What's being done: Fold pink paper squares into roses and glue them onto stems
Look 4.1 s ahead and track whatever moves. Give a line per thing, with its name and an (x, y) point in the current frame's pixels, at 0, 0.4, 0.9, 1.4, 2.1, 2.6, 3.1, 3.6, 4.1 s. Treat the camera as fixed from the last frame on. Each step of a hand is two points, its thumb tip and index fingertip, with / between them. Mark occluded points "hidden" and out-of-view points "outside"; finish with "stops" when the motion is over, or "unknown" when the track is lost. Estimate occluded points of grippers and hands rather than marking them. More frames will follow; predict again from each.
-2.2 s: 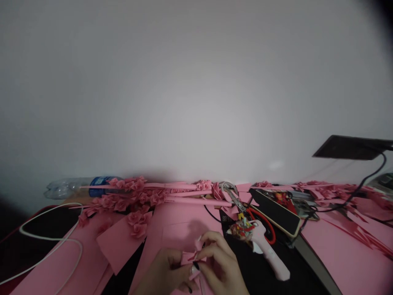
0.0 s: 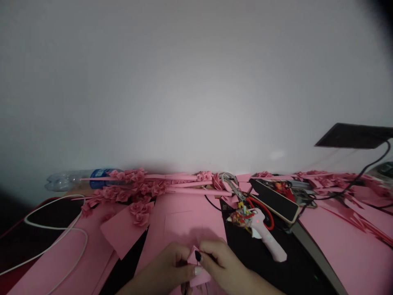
small folded pink paper: (198, 267) (197, 266) (197, 265) (196, 262) (196, 260) (195, 249) (193, 237) (193, 234) (195, 243)
left hand: (206, 269)/(197, 288) (204, 263)/(204, 286) (204, 262)/(204, 283) (202, 259)/(202, 282) (202, 256)/(201, 278) (200, 248)/(201, 265) (194, 236)/(195, 251) (192, 234)/(199, 240) (187, 232)/(191, 257)
right hand: (194, 250)/(209, 268) (196, 249)/(210, 264) (197, 253)/(208, 267) (197, 251)/(209, 264) (197, 248)/(209, 262) (197, 247)/(202, 262) (203, 236)/(205, 243) (200, 239)/(200, 236) (198, 239)/(199, 245)

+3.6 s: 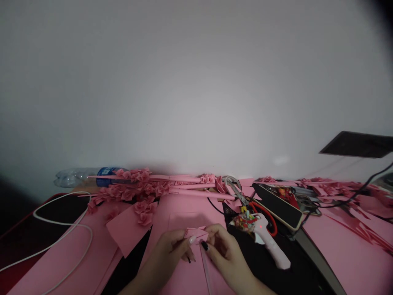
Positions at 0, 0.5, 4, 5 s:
small folded pink paper: (196, 236) (198, 245) (198, 249) (195, 250)
left hand: (195, 236)/(202, 242) (191, 233)/(194, 260) unknown
right hand: (204, 241)/(203, 238) (201, 241)/(201, 247) (201, 242)/(212, 260) (200, 246)/(208, 266)

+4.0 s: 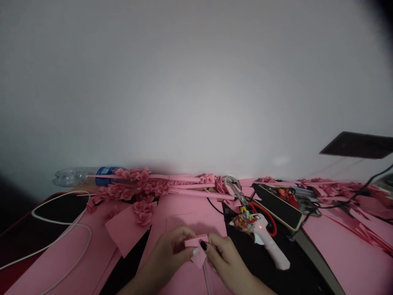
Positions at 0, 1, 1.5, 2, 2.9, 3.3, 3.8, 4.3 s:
small folded pink paper: (197, 249) (194, 250) (195, 244) (200, 257) (207, 272) (207, 282) (206, 278) (205, 275)
right hand: (200, 243)/(211, 260) (199, 246)/(207, 267) (201, 244)/(209, 262) (198, 252)/(202, 274) (204, 249)/(214, 282) (194, 261)/(211, 275) (198, 249)/(221, 265) (201, 243)/(219, 260)

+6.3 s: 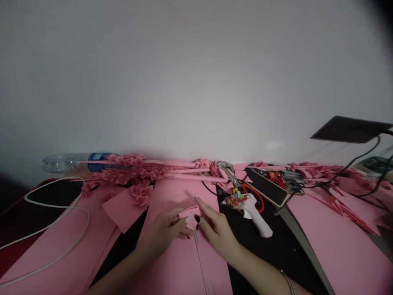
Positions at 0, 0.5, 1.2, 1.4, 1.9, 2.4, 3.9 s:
left hand: (194, 218)/(195, 218) (194, 216)/(193, 218) (192, 216)/(193, 217) (192, 217)/(195, 216) (191, 217)/(196, 217) (195, 217)/(199, 218) (190, 210)/(192, 216)
right hand: (199, 218)/(193, 197) (201, 219)/(193, 198) (201, 218)/(194, 197) (201, 219)/(191, 200) (200, 221)/(190, 203) (198, 218)/(194, 213) (200, 227)/(188, 215)

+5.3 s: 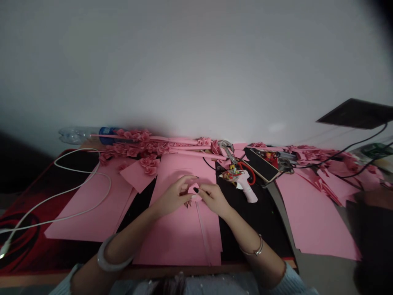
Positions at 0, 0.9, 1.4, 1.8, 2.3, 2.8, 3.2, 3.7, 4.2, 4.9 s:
left hand: (196, 196)/(197, 179) (197, 194)/(196, 179) (195, 197)/(197, 182) (196, 197)/(190, 198) (196, 192)/(192, 194) (197, 196)/(191, 198) (198, 195)/(192, 198) (199, 194)/(195, 193) (196, 187)/(194, 196) (198, 192)/(199, 192)
right hand: (196, 188)/(206, 201) (199, 189)/(192, 179) (196, 190)/(195, 190) (197, 189)/(196, 194) (198, 193)/(190, 188) (199, 188)/(205, 195) (198, 189)/(203, 199) (198, 189)/(204, 199) (197, 191)/(203, 201) (200, 187)/(198, 185)

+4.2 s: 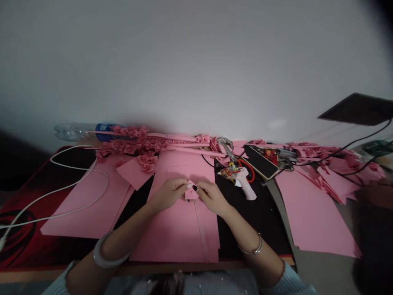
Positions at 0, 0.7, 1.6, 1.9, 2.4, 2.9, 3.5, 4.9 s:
left hand: (194, 184)/(192, 193) (195, 189)/(197, 189) (197, 195)/(198, 199) (195, 191)/(197, 196) (195, 191)/(196, 197) (197, 196)/(200, 199) (190, 187)/(182, 192) unknown
right hand: (195, 188)/(200, 198) (198, 184)/(195, 182) (193, 186)/(193, 190) (201, 185)/(191, 187) (199, 190)/(189, 188) (194, 187)/(202, 198) (196, 186)/(198, 193) (192, 189)/(195, 194)

